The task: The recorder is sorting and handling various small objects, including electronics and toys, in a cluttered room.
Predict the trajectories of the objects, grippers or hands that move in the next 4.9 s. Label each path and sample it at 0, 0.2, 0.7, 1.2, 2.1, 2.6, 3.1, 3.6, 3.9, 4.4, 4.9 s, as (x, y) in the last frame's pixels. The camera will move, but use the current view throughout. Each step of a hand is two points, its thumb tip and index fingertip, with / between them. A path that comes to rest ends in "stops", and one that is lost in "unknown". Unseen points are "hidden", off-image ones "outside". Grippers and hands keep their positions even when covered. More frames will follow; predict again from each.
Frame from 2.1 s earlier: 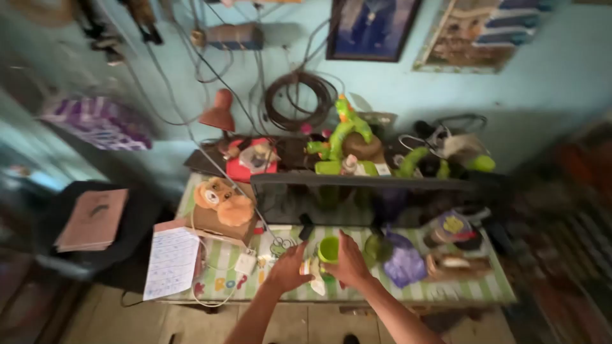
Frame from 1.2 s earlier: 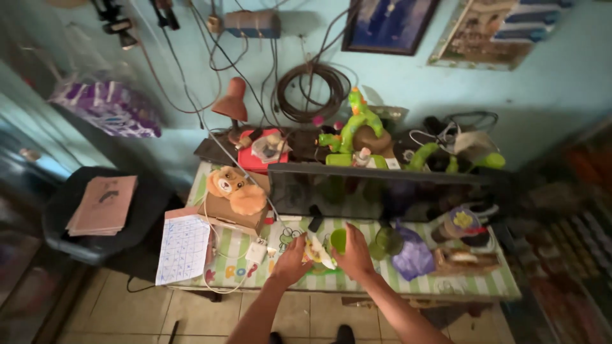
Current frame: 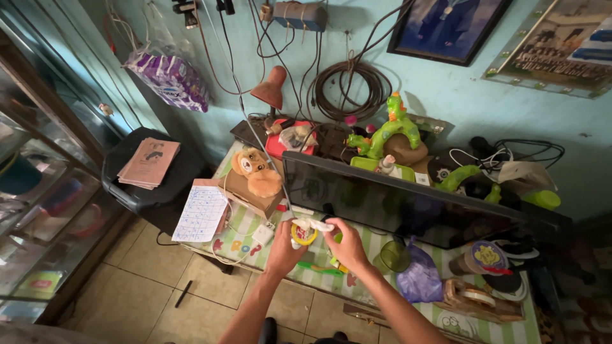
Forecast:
yellow-rimmed printed cup with white tissue: (304, 231) (304, 228) (309, 230) (315, 230) (315, 225) (310, 226) (313, 231) (315, 231) (318, 231) (323, 227) (325, 223)
lime green plastic mug: (337, 256) (337, 256) (337, 256) (337, 256) (337, 256) (337, 256) (343, 243) (347, 238) stops
left hand: (307, 245)/(296, 219) (307, 241)/(292, 212) (312, 243)/(303, 218) (317, 243)/(308, 217) (318, 238)/(310, 213) (315, 238)/(305, 215) (314, 242)/(305, 218) (318, 247)/(307, 221) (322, 247)/(311, 221) (325, 241)/(315, 219) (325, 237)/(314, 215)
right hand: (325, 232)/(327, 222) (327, 225)/(330, 216) (321, 220)/(322, 212) (318, 221)/(322, 209) (319, 218)/(317, 220) (325, 223)/(327, 214) (339, 258)/(353, 227) (342, 252)/(358, 224) (347, 257)/(362, 231) (350, 259)/(363, 235) (380, 269)/(411, 242)

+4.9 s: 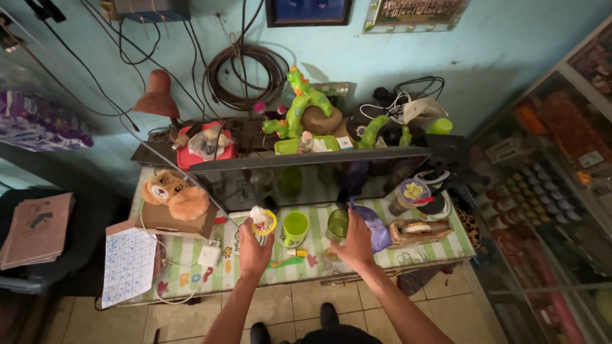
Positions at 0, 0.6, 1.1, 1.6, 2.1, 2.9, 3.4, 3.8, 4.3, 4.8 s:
lime green plastic mug: (295, 227) (295, 227) (298, 227) (309, 219) (294, 220) (327, 213) (303, 210) (308, 225) (306, 230) (307, 233)
dark green translucent cup: (338, 225) (337, 222) (339, 223) (339, 223) (334, 219) (340, 215) (344, 211) (338, 203) (317, 212) (316, 217)
left hand: (271, 234)/(253, 217) (270, 233)/(246, 215) (309, 239)/(288, 213) (314, 232)/(298, 203) (302, 231)/(280, 204) (334, 231)/(314, 193) (311, 224)/(289, 192) (314, 240)/(297, 208) (316, 236)/(299, 204) (316, 241)/(302, 211)
right hand: (332, 242)/(350, 206) (332, 235)/(349, 206) (330, 237)/(347, 211) (329, 237)/(348, 213) (326, 233)/(343, 204) (319, 230)/(334, 204) (332, 222)/(352, 197) (328, 211)/(351, 181) (310, 226)/(328, 192) (310, 236)/(332, 192)

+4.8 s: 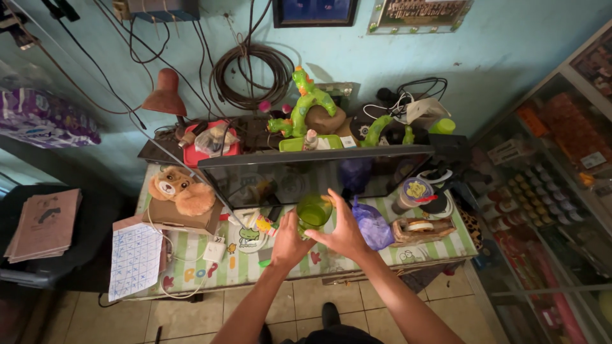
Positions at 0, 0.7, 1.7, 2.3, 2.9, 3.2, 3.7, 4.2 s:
lime green plastic mug: (305, 229) (330, 235) (351, 229) (356, 228) (356, 228) (356, 228) (356, 228) hidden
dark green translucent cup: (314, 211) (347, 218) (378, 209) (385, 213) stops
purple plastic bag: (373, 226) (373, 226) (386, 230) (384, 223) (392, 218) (410, 214) (422, 195) (412, 208)
left hand: (314, 238)/(300, 208) (330, 248)/(319, 212) (355, 234)/(336, 208) (339, 247)/(315, 219) (318, 233)/(302, 217) (372, 211)/(365, 195) (414, 207)/(396, 180) (403, 212)/(393, 187)
right hand: (308, 232)/(330, 189) (325, 241)/(333, 216) (391, 240)/(398, 225) (369, 242)/(388, 208) (385, 225)/(396, 212) (397, 221)/(411, 206) (402, 216)/(422, 191) (400, 193)/(399, 186)

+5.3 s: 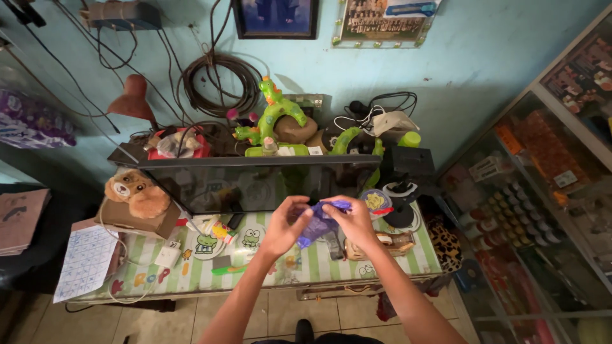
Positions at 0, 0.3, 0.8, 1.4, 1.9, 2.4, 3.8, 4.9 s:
purple plastic bag: (319, 223) (320, 224) (318, 217) (330, 212) (318, 214) (313, 214) (312, 225) (304, 271)
left hand: (311, 213)/(308, 202) (308, 216)/(309, 213) (304, 199)/(306, 198) (328, 214)/(323, 196) (314, 201)/(309, 195) (309, 223)/(304, 213) (310, 214)/(298, 191) (296, 241)/(294, 234)
right hand: (325, 208)/(323, 203) (331, 205)/(328, 199) (336, 204)/(334, 195) (353, 193)/(347, 186) (324, 217)/(324, 207) (325, 211)/(328, 202) (323, 212)/(321, 206) (308, 252)/(314, 231)

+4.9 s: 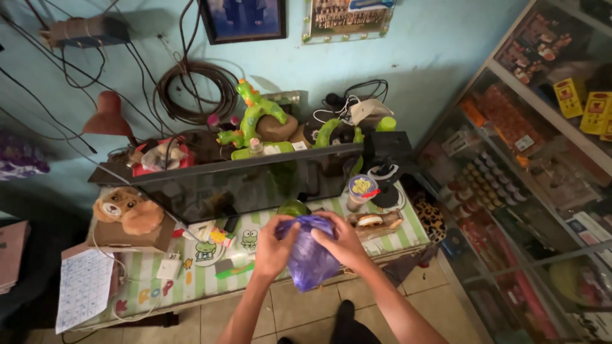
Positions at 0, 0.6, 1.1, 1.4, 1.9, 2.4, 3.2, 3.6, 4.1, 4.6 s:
purple plastic bag: (310, 252) (364, 205) (383, 185) (395, 188) (386, 176) (392, 203) (380, 192) (385, 194) (380, 191) (382, 190)
left hand: (299, 226)/(296, 221) (363, 199)/(350, 188) (384, 184)/(381, 183) (396, 187)/(388, 183) (388, 170)/(381, 163) (384, 184)/(379, 176) (367, 200)/(360, 198) (379, 199)/(372, 198) (368, 205)/(366, 204) (366, 207)/(355, 202)
right hand: (312, 235)/(313, 216) (373, 211)/(369, 205) (400, 181)/(393, 174) (397, 165)/(391, 164) (386, 167)/(382, 166) (390, 183)/(382, 179) (397, 167)/(384, 164) (388, 172)/(381, 173) (402, 165)/(390, 170) (399, 167)/(391, 169)

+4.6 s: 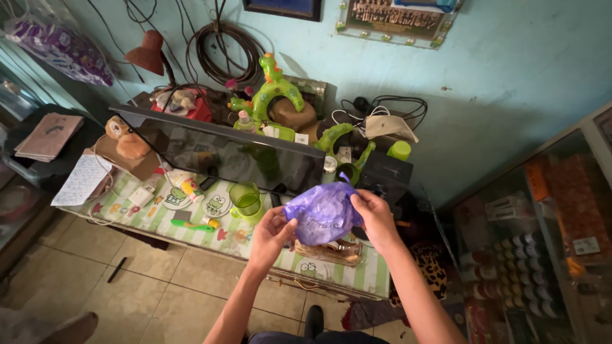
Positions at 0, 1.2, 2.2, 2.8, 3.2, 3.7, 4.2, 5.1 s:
purple plastic bag: (323, 213) (313, 219) (270, 235) (287, 244) (281, 236) (277, 239) (332, 236) (375, 283)
left hand: (294, 221)/(291, 212) (280, 218)/(282, 217) (253, 233)/(254, 230) (272, 242)/(271, 228) (268, 230)/(271, 223) (268, 240)/(271, 230) (279, 240)/(282, 226) (296, 247)/(309, 221)
right hand: (354, 197)/(347, 195) (351, 210)/(344, 205) (287, 249)/(296, 244) (292, 252)/(295, 251) (296, 244)/(296, 241) (290, 245)/(292, 243) (340, 228)/(343, 233) (393, 269)/(390, 262)

